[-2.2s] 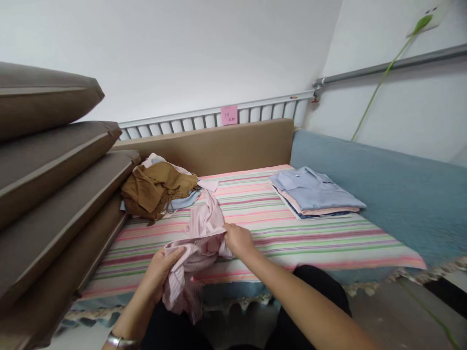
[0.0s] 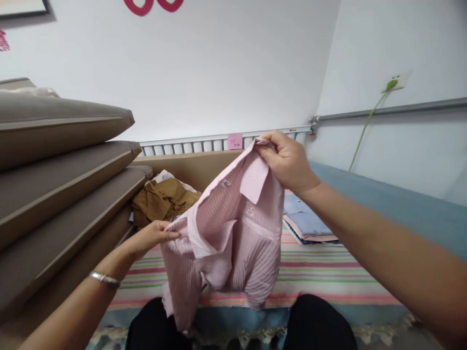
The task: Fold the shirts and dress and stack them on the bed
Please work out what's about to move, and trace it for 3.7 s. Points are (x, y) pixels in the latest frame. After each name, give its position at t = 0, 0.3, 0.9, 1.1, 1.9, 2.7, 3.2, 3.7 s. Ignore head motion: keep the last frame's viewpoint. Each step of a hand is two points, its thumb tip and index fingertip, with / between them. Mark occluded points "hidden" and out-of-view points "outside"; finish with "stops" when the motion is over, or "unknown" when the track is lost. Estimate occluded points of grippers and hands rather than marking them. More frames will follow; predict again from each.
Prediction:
pink striped shirt: (226, 233) (229, 233) (229, 250) (229, 255) (216, 216) (217, 253) (221, 256) (224, 258)
left hand: (183, 236)/(185, 238) (176, 211)/(179, 211) unknown
right hand: (257, 144)/(256, 145) (269, 148)/(268, 151) unknown

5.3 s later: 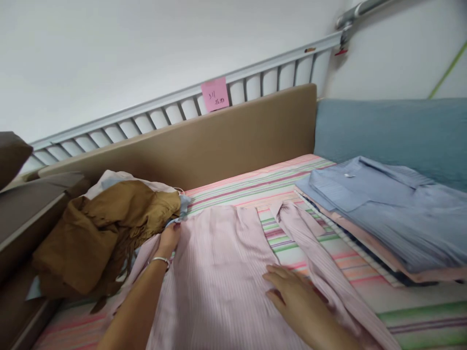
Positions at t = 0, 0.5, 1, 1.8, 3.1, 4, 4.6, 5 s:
pink striped shirt: (223, 282) (223, 273) (225, 272) (235, 342) outside outside outside outside
left hand: (182, 225)/(179, 225) (179, 231)/(176, 234) (181, 223)/(178, 227) (209, 276)/(203, 254) outside unknown
right hand: (271, 291)/(260, 280) (275, 283)/(264, 271) (257, 211)/(259, 209) (249, 268)/(248, 248) outside outside outside outside/(324, 349)

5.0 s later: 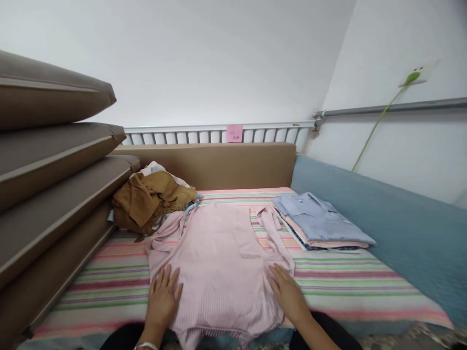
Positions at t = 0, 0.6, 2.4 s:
left hand: (177, 284)/(177, 269) (176, 286)/(176, 270) (229, 225)/(226, 225)
right hand: (266, 278)/(265, 266) (253, 263)/(249, 255) (269, 297)/(268, 284)

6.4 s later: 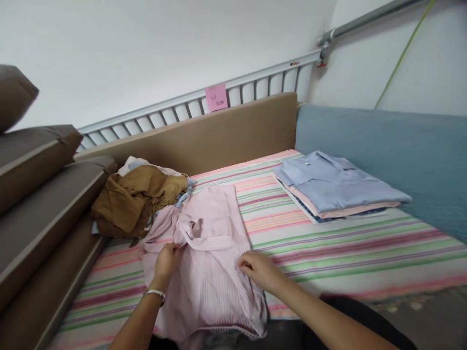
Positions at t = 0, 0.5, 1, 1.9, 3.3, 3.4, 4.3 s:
left hand: (177, 249)/(179, 250) (137, 231)/(139, 227) (111, 235)/(109, 231) (129, 330)/(143, 297) (113, 247)/(112, 246) (118, 233)/(115, 232) unknown
right hand: (244, 268)/(239, 271) (243, 264)/(239, 269) (242, 263)/(240, 268) (239, 263)/(239, 267) (243, 263)/(238, 267) (244, 277)/(238, 281) (246, 284)/(243, 289)

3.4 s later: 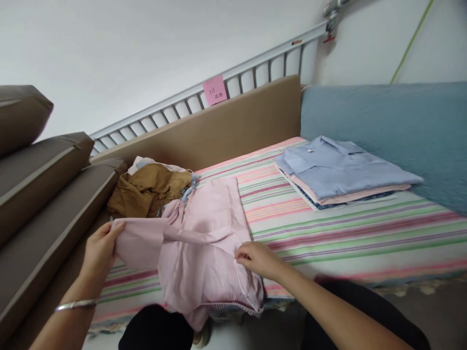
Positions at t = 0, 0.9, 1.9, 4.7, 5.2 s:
pink striped shirt: (208, 248) (209, 245) (208, 248) (219, 224) (214, 222)
right hand: (240, 260)/(236, 263) (243, 266)/(241, 270) (241, 262)/(246, 271) (246, 253)/(242, 253) (245, 254)/(242, 256)

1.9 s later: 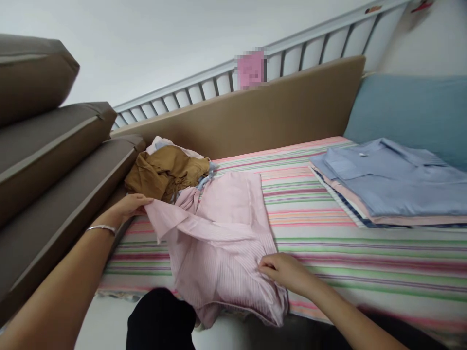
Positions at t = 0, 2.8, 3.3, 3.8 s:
pink striped shirt: (228, 245) (239, 221) (235, 218) (245, 216)
left hand: (156, 202)/(150, 204) (240, 166)/(235, 165) unknown
right hand: (264, 268)/(268, 278) (270, 258)/(264, 258) (269, 260)/(264, 260) (274, 256)/(264, 258)

